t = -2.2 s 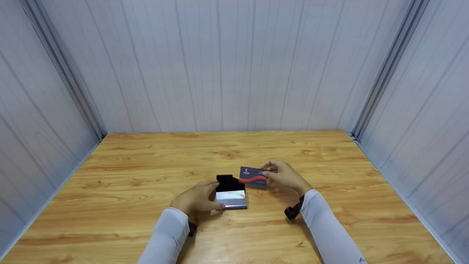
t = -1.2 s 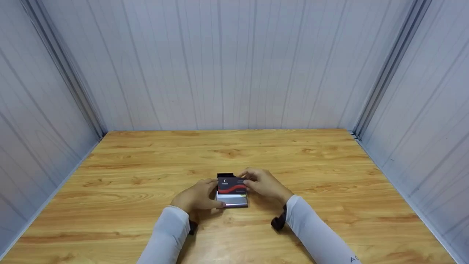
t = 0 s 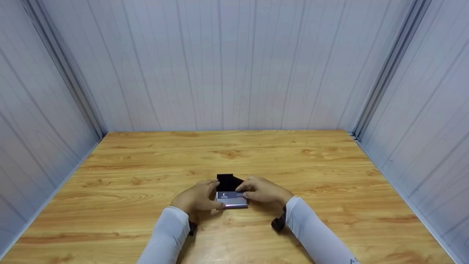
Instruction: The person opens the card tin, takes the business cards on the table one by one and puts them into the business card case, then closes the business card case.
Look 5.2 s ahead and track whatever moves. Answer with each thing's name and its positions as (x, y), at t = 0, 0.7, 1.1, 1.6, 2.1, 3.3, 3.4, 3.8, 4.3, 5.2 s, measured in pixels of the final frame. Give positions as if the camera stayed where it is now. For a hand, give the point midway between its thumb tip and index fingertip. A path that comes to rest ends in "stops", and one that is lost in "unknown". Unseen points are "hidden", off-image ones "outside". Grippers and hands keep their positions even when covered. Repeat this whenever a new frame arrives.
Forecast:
left hand: (220, 192) (219, 190) (218, 184) (216, 175) (217, 173) (222, 196) (222, 197) (222, 201) (221, 203) (217, 200)

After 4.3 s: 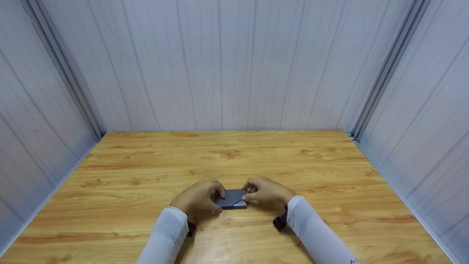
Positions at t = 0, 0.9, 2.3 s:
metal business card case with dark lid: (231, 199) (230, 199) (249, 201)
left hand: (220, 203) (217, 200) (236, 201)
right hand: (240, 194) (238, 198) (258, 199)

